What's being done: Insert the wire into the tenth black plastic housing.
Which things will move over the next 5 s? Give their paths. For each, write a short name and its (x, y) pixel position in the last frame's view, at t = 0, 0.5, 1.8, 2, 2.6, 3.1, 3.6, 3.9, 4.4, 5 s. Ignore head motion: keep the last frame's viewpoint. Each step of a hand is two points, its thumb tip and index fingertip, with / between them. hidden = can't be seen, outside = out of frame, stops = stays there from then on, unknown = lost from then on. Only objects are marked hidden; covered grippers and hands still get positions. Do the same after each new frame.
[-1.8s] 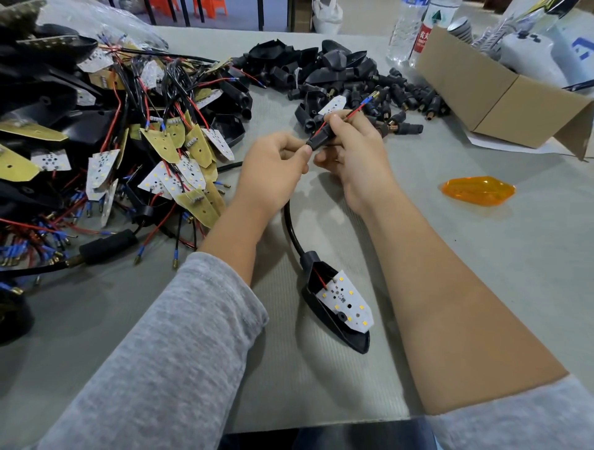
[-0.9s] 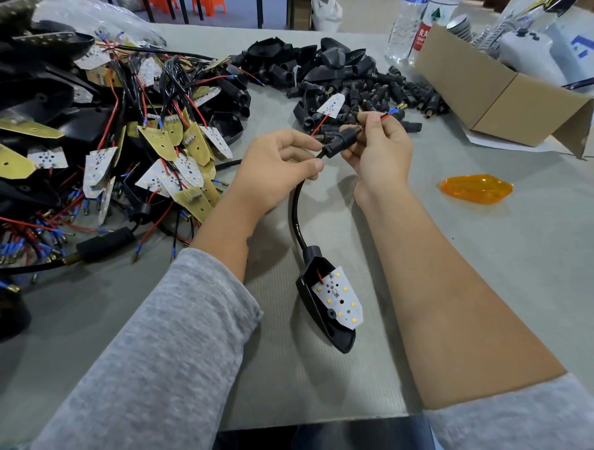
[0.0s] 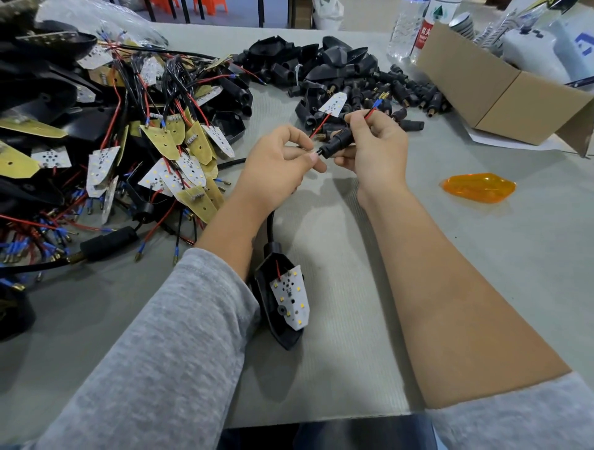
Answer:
black housing with wired LED board: (281, 297) (281, 297) (286, 298) (286, 294) (289, 277) (278, 239) (279, 237) (278, 224) (277, 213) (293, 149)
black rubber mounting stem: (337, 143) (337, 145) (319, 149) (318, 145) (318, 146) (318, 145) (317, 165) (314, 170) (308, 160) (338, 132)
left hand: (310, 155)/(307, 150) (313, 155)/(309, 153) (312, 149)/(313, 169) (310, 145)/(313, 167) (310, 142)/(314, 169) (311, 144)/(319, 168) (327, 158)/(328, 162) (320, 168)/(319, 169) (310, 155)/(314, 150) (311, 162)/(306, 134)
right hand: (356, 118)/(346, 124) (354, 119)/(343, 126) (382, 108)/(366, 110) (381, 108)/(368, 106) (343, 113)/(333, 120) (347, 109)/(338, 112) (348, 120)/(340, 123) (365, 118)/(359, 121) (324, 120)/(315, 129) (381, 108)/(373, 115)

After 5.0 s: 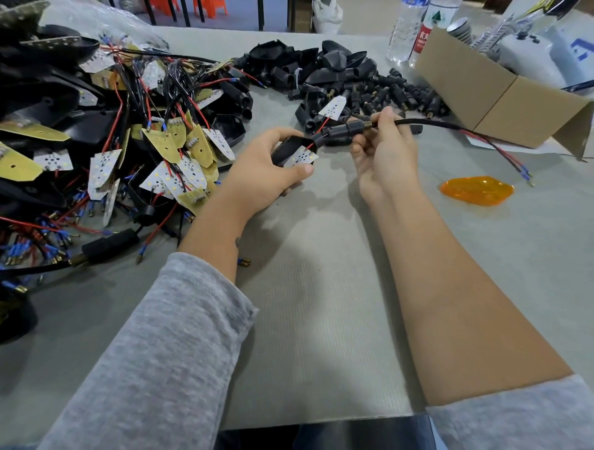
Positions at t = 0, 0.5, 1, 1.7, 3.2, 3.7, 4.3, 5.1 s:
black housing with wired LED board: (293, 152) (283, 144) (294, 152) (293, 153) (283, 142) (286, 150) (268, 116) (128, 13)
black rubber mounting stem: (338, 135) hidden hidden hidden (335, 140) (336, 135) (332, 128) (202, 98)
left hand: (311, 165)/(306, 138) (301, 153)/(289, 128) (275, 129)/(292, 132) (275, 127)/(301, 129) (289, 150)/(289, 131) (289, 158)/(295, 140) (277, 126)/(271, 128) (141, 34)/(188, 54)
right hand: (380, 112)/(372, 119) (304, 138)/(306, 154) (308, 142)/(308, 152) (311, 147)/(313, 160) (352, 131)/(347, 140) (359, 123)/(361, 130) (358, 126)/(359, 130) (238, 138)/(248, 135)

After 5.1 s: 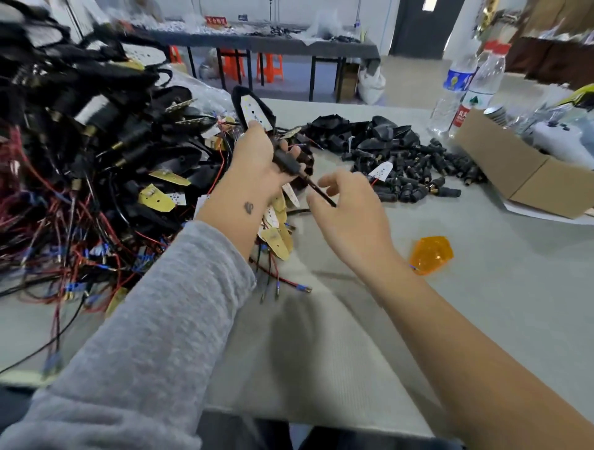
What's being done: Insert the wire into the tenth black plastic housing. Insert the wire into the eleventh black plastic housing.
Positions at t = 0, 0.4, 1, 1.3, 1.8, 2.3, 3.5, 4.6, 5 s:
black housing with wired LED board: (253, 111) (194, 99) (215, 81) outside (168, 52) hidden hidden hidden hidden
black rubber mounting stem: (286, 162) (230, 158) (241, 138) (143, 46) hidden hidden hidden hidden hidden
white LED board with cable: (381, 171) (381, 171) (381, 171) (381, 171) (381, 171) (381, 171) (423, 178) (481, 174) (490, 163)
orange translucent lens: (431, 254) (431, 254) (431, 254) (431, 254) (431, 254) (431, 254) (431, 254) (482, 253) (487, 254)
left hand: (254, 121)/(282, 134) (206, 115)/(223, 129) (235, 130)/(234, 100) (137, 38)/(124, 34) (141, 68)/(147, 45) (242, 92)/(243, 79) (364, 204)/(373, 200) (359, 197)/(353, 208) (354, 200)/(364, 200)
right hand: (313, 193)/(318, 191) (342, 226)/(350, 249) (257, 205)/(264, 207) (125, 122)/(118, 123) (185, 148)/(168, 151) (315, 199)/(306, 197) (397, 185)/(392, 188) (441, 181)/(431, 180) (444, 172)/(428, 174)

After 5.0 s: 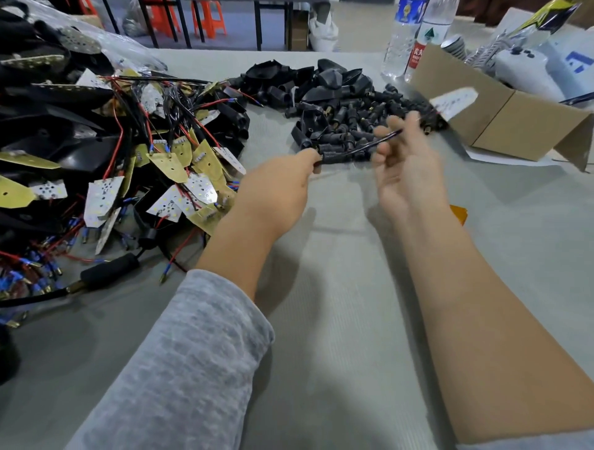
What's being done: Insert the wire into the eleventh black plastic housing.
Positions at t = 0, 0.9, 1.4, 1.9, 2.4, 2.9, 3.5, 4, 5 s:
white LED board with cable: (454, 102) (539, 161) (526, 165) (507, 195) (501, 194) (491, 189) (439, 182) (403, 202) hidden
black plastic housing: hidden hidden (313, 130) (292, 137) (305, 142) (337, 138) (306, 149) (270, 159) (301, 170)
orange translucent lens: (458, 215) (439, 219) stops
left hand: (298, 165)/(310, 164) (293, 135)/(292, 147) (291, 145)/(298, 131) (282, 149)/(271, 135) (297, 145)/(266, 131) (304, 137)/(311, 124) (249, 128)/(278, 121) (181, 119)/(213, 100) (219, 135)/(242, 119)
right hand: (402, 118)/(383, 122) (382, 131)/(360, 141) (350, 139)/(350, 139) (362, 129)/(351, 128) (346, 136)/(336, 135) (328, 142)/(323, 142) (295, 175)/(315, 122) (318, 153)/(314, 153) (347, 172)/(349, 154)

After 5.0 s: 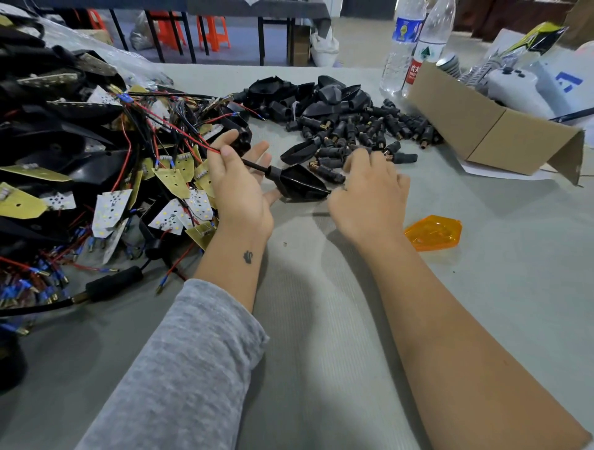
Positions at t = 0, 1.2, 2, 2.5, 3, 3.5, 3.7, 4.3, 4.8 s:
white LED board with cable: hidden (316, 180) (322, 246) (320, 246) (328, 276) (343, 287) (352, 301) (332, 325) (331, 331)
black plastic housing: (301, 183) (314, 185) (321, 246) (320, 245) (327, 278) (336, 286) (342, 299) (328, 322) (328, 327)
black rubber mounting stem: hidden hidden hidden hidden hidden (318, 165) (320, 174) (333, 155) (348, 158)
left hand: (223, 150)/(244, 134) (273, 155)/(290, 146) (328, 188)/(340, 202) (318, 185)/(317, 205) (237, 140)/(261, 136) (239, 155)/(256, 153) (266, 161)/(278, 158) (288, 170)/(297, 156) (299, 152)/(293, 180)
right hand: (345, 186)/(347, 168) (311, 178)/(339, 171) (330, 158)/(323, 166) (329, 161)/(328, 171) (280, 189)/(284, 198) (322, 179)/(314, 179) (321, 183)/(317, 192) (341, 157)/(352, 166) (348, 157)/(347, 158)

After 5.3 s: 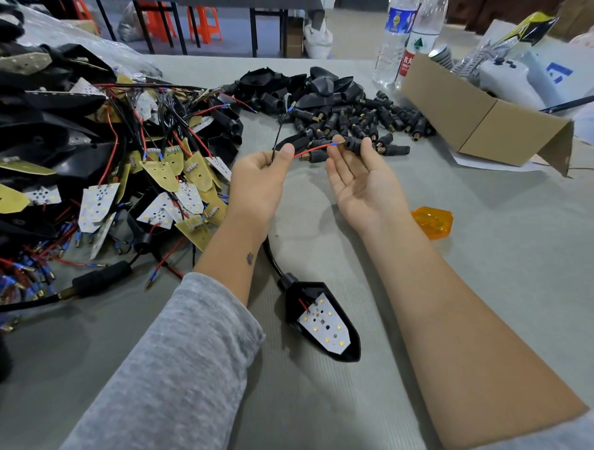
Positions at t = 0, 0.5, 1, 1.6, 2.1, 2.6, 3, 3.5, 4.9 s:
white LED board with cable: (324, 324) (325, 326) (318, 340) (312, 353) (312, 365) (318, 355) (322, 351) (320, 367) (319, 348)
black plastic housing: (321, 320) (322, 321) (315, 335) (310, 347) (310, 360) (317, 348) (319, 346) (318, 361) (317, 343)
black rubber mounting stem: (353, 146) (345, 144) (308, 162) (328, 160) (326, 165) (333, 161) (324, 162) (330, 159) (322, 156)
left hand: (289, 142)/(290, 167) (294, 147)/(293, 169) (283, 159)/(299, 159) (284, 158)/(296, 151) (262, 137)/(273, 131) (301, 164)/(306, 161) (294, 168)/(303, 168) (301, 157)/(307, 159) (288, 153)/(289, 150)
right hand: (359, 141)/(338, 142) (338, 138)/(339, 142) (322, 147)/(305, 149) (352, 149)/(331, 149) (347, 154)/(331, 155) (356, 155)/(337, 152) (349, 148)/(330, 148) stops

